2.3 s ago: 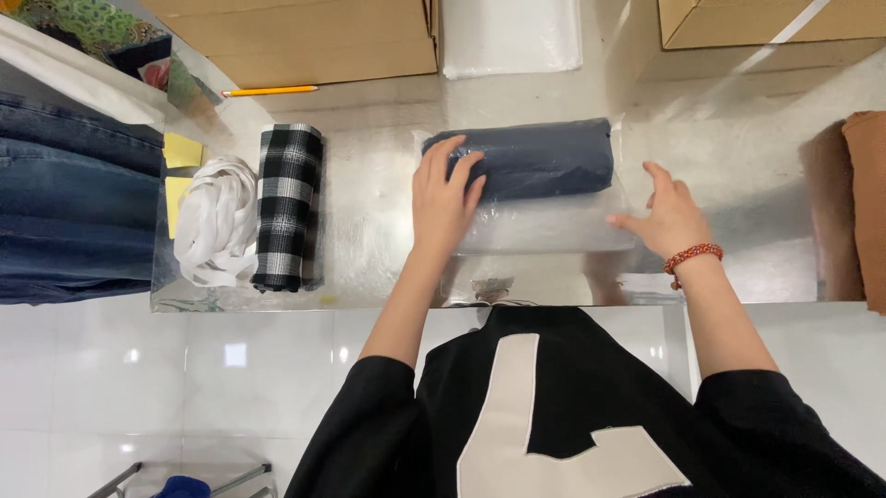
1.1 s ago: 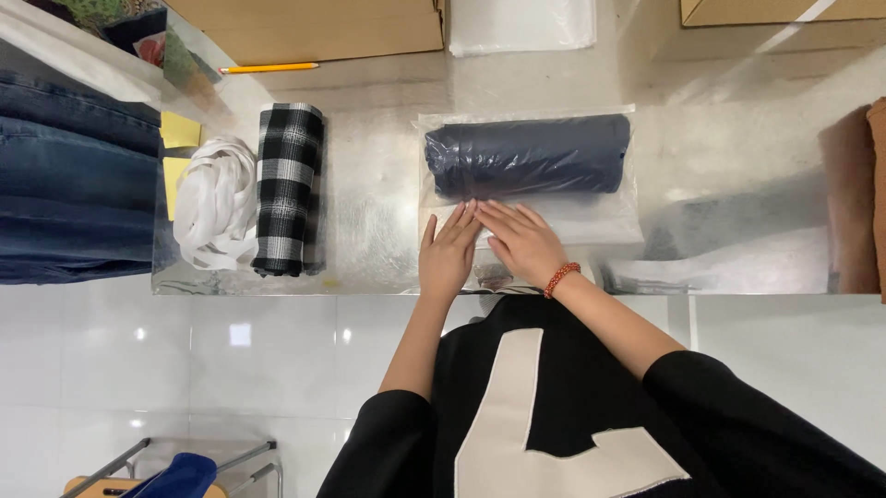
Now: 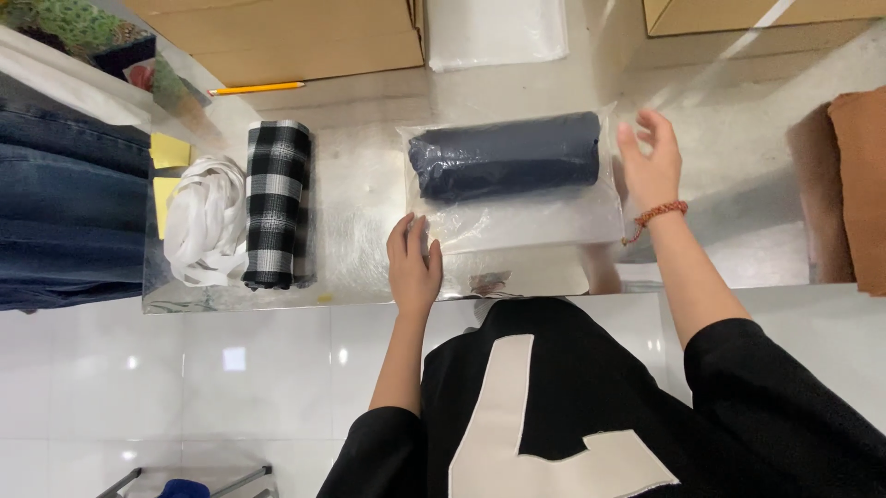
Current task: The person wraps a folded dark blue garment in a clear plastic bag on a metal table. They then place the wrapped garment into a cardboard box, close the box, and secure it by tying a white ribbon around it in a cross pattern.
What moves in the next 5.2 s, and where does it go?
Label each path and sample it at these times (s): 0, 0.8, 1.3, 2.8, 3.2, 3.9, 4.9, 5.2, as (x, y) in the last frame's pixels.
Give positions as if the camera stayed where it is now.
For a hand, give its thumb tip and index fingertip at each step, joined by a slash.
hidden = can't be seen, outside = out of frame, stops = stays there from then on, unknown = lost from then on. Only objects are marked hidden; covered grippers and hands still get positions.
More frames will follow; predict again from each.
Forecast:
dark blue rolled garment in clear plastic bag: (508, 174) (506, 174) (521, 181) (735, 154) stops
flat cardboard box with hinged lid: hidden hidden hidden outside outside outside (531, 263) (534, 262)
left hand: (434, 242)/(423, 219) (428, 245)/(417, 223) (429, 238)/(418, 217) (284, 160)/(284, 134) (262, 136)/(265, 112) (358, 180)/(353, 160) (509, 366)/(501, 358) (545, 343)/(480, 303)
right hand: (621, 123)/(643, 111) (501, 153)/(538, 131) (537, 200)/(538, 129) outside outside outside (716, 264)/(666, 243) (637, 234)/(638, 202)

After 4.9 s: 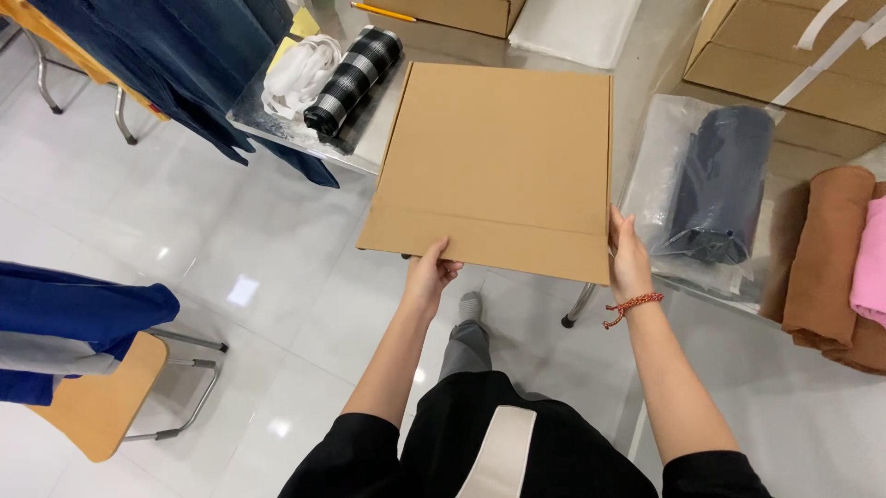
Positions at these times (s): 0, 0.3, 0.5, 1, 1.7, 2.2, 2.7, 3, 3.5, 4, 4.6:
dark blue rolled garment in clear plastic bag: (707, 190) (707, 190) (707, 190) (707, 190) (707, 190) (701, 197) (708, 181) (719, 142) (485, 82) (476, 109) (476, 109)
flat cardboard box with hinged lid: (498, 166) (498, 154) (493, 128) (487, 107) (490, 109) (490, 109) (490, 109) (490, 109) (490, 109) (484, 105) (489, 92)
left hand: (448, 237)/(447, 244) (461, 124)/(441, 128) (476, 18)/(445, 11) (470, 5)/outside (628, 110)/(638, 99) (650, 149)/(619, 148) (668, 167)/(652, 176) (673, 101)/(679, 119) (370, 117)/(372, 106) (376, 133)/(378, 112) (383, 113)/(384, 97)
right hand: (634, 213)/(611, 206) (594, 196)/(607, 180) (589, 179)/(605, 150) (584, 148)/(592, 141) (777, 196)/(764, 225) (776, 171)/(757, 213) (710, 166)/(777, 153) (717, 138)/(758, 121) (499, 79)/(484, 19) (470, 91)/(461, 55) outside

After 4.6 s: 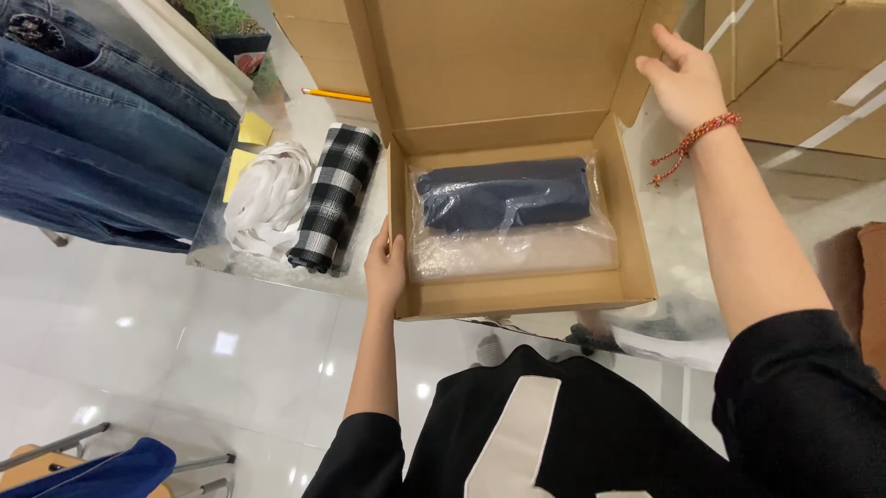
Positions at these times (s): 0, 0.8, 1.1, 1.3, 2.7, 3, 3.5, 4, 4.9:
flat cardboard box with hinged lid: (515, 194) (544, 223) (544, 232) (545, 239) (551, 193) (568, 152) (562, 88) (562, 86) (538, 199)
left hand: (396, 240)/(390, 215) (418, 290)/(420, 271) (394, 336)/(408, 304) (416, 352)/(414, 326) (365, 286)/(395, 244) (344, 208)/(374, 164) (335, 130)/(359, 87) (316, 76)/(357, 39) (392, 193)/(407, 190)
right hand: (640, 60)/(655, 27) (779, 252)/(761, 250) (732, 304)/(724, 320) (695, 333)/(694, 352) (807, 211)/(723, 207) (839, 157)/(770, 146) (860, 89)/(827, 45) outside (741, 169)/(687, 167)

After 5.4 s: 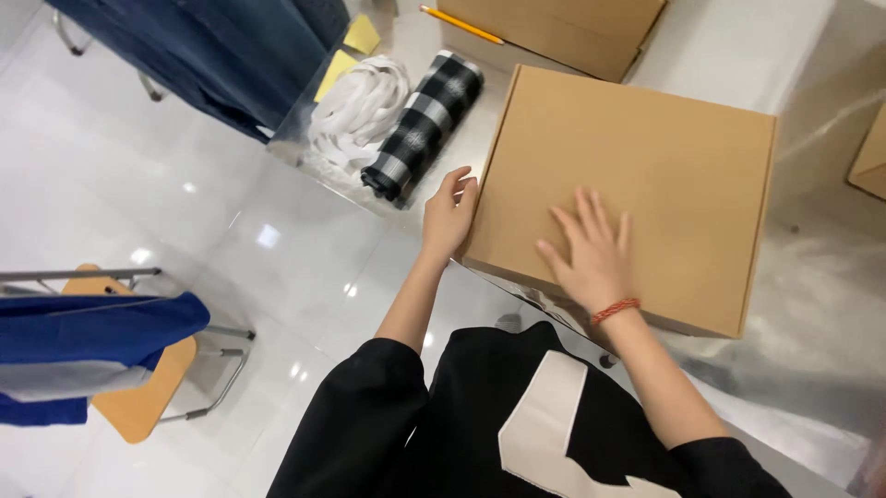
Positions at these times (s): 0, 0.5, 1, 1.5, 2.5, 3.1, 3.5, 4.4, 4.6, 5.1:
white ribbon: (354, 122) (352, 116) (354, 114) (335, 103) (409, 497) outside outside outside outside (453, 496)
left hand: (472, 184)/(468, 169) (356, 151)/(355, 141) (368, 120)/(363, 104) (307, 82)/(315, 74) outside/(392, 477) outside outside outside outside outside
right hand: (539, 241)/(551, 211) (474, 193)/(489, 160) (474, 193)/(490, 164) (475, 194)/(488, 166) (444, 460)/(430, 435) (497, 368)/(478, 368) outside/(407, 487) outside/(416, 477) outside/(411, 496) (478, 438)/(451, 439)

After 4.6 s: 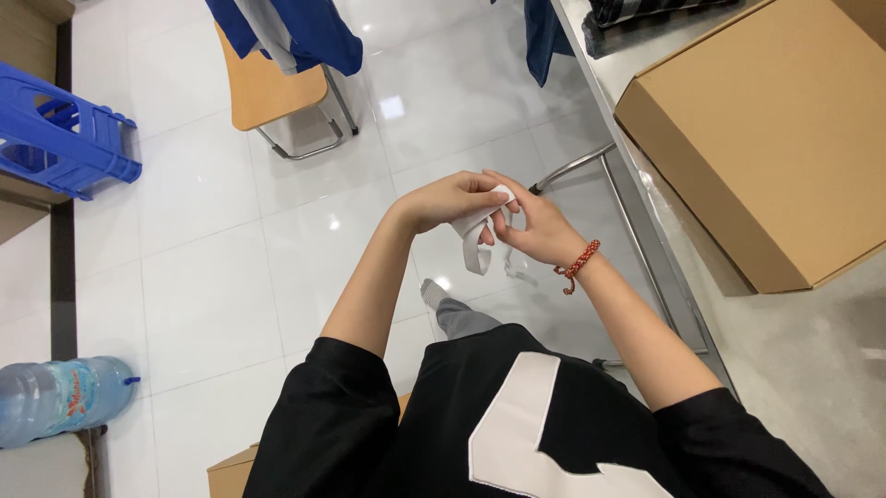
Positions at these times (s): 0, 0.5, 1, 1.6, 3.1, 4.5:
white ribbon: (489, 219) (511, 201) (540, 205) (521, 208) (665, 170) (793, 137)
left hand: (509, 199)/(521, 207) (480, 237)/(479, 231) (458, 207)/(459, 215) (468, 164)/(466, 162) (671, 123)/(639, 137) (696, 26)/(677, 34)
right hand: (500, 228)/(485, 176) (566, 172)/(543, 162) (598, 209)/(585, 212) (585, 248)/(585, 224) (680, 188)/(678, 207) outside

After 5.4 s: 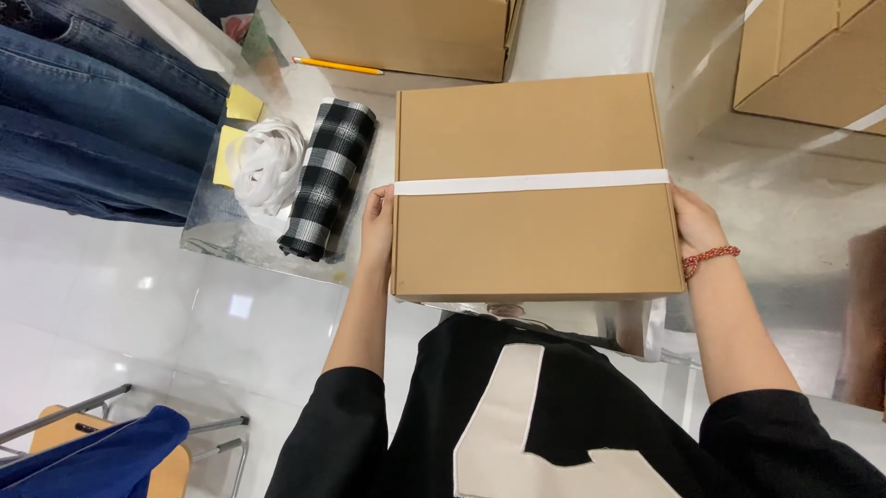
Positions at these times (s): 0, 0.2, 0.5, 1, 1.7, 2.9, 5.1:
flat cardboard box with hinged lid: (533, 187) (548, 199) (591, 148) (587, 126) (595, 122) stops
white ribbon: (533, 181) (544, 179) (703, 273) (706, 267) (621, 224) (545, 239) (558, 212)
left hand: (388, 187)/(398, 193) (390, 190)/(389, 203) (379, 196)/(393, 170) (404, 174)/(395, 153) (438, 205)/(446, 198) (549, 251)/(557, 211) outside
right hand: (656, 178)/(651, 184) (683, 189)/(669, 196) (719, 196)/(725, 174) (732, 175)/(752, 190) (620, 221)/(604, 226) (559, 221)/(561, 235) (560, 217)/(556, 225)

